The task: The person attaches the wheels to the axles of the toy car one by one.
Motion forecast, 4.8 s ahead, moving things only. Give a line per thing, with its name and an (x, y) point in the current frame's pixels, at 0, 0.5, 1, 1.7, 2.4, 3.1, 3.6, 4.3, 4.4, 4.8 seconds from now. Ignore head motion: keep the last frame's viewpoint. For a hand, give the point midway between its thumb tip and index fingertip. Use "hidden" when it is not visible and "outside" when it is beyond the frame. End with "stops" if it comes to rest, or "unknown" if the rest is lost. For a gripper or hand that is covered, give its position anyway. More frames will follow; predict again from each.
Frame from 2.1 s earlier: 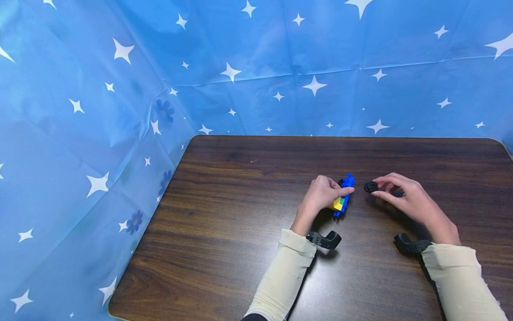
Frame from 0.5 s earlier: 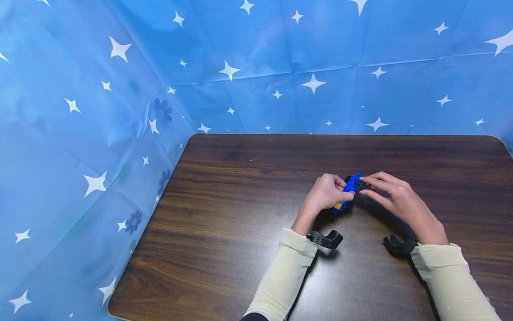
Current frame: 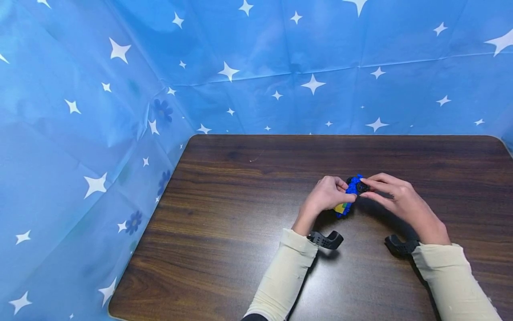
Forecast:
blue and yellow toy car: (348, 196) (348, 193) (347, 193) (345, 194) (341, 192) stops
black toy wheel: (361, 187) (362, 186) (362, 186) (358, 184) (354, 182) (353, 184) (353, 185) (352, 184) (352, 183) (349, 178)
left hand: (338, 192) (338, 190) (338, 189) (335, 191) (332, 189) (331, 191) (331, 191) (331, 191) stops
right hand: (349, 187) (351, 187) (350, 184) (354, 184) (363, 184) (358, 182) (355, 184) stops

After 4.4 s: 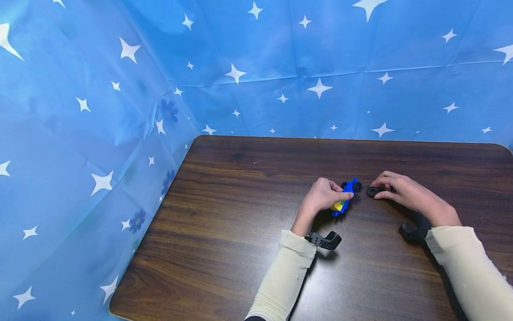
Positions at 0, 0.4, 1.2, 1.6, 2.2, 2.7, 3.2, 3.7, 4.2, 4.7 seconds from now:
blue and yellow toy car: (345, 198) (343, 195) (344, 191) (345, 192) (345, 194) (345, 193) (348, 191) (349, 190) (346, 187) (348, 191)
black toy wheel: (358, 187) (354, 182) (353, 178) stops
black toy wheel: (372, 191) (370, 193) (359, 197) (353, 201) (349, 202) stops
left hand: (335, 194) (333, 191) (335, 187) (335, 188) (336, 188) (335, 187) (338, 185) (340, 186) (337, 181) (339, 186)
right hand: (359, 189) (359, 190) (349, 196) (343, 200) (341, 202) (339, 202) stops

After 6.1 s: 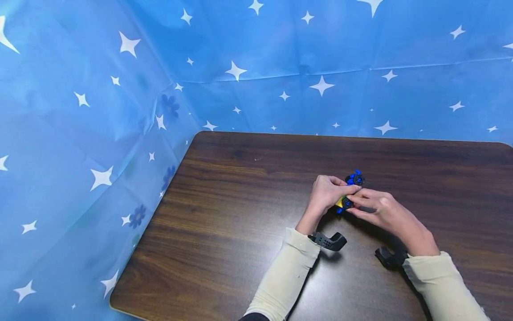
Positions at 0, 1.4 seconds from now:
blue and yellow toy car: (349, 192) (363, 199)
black toy wheel: (359, 179) (369, 208)
left hand: (340, 187) (347, 198)
right hand: (336, 202) (384, 183)

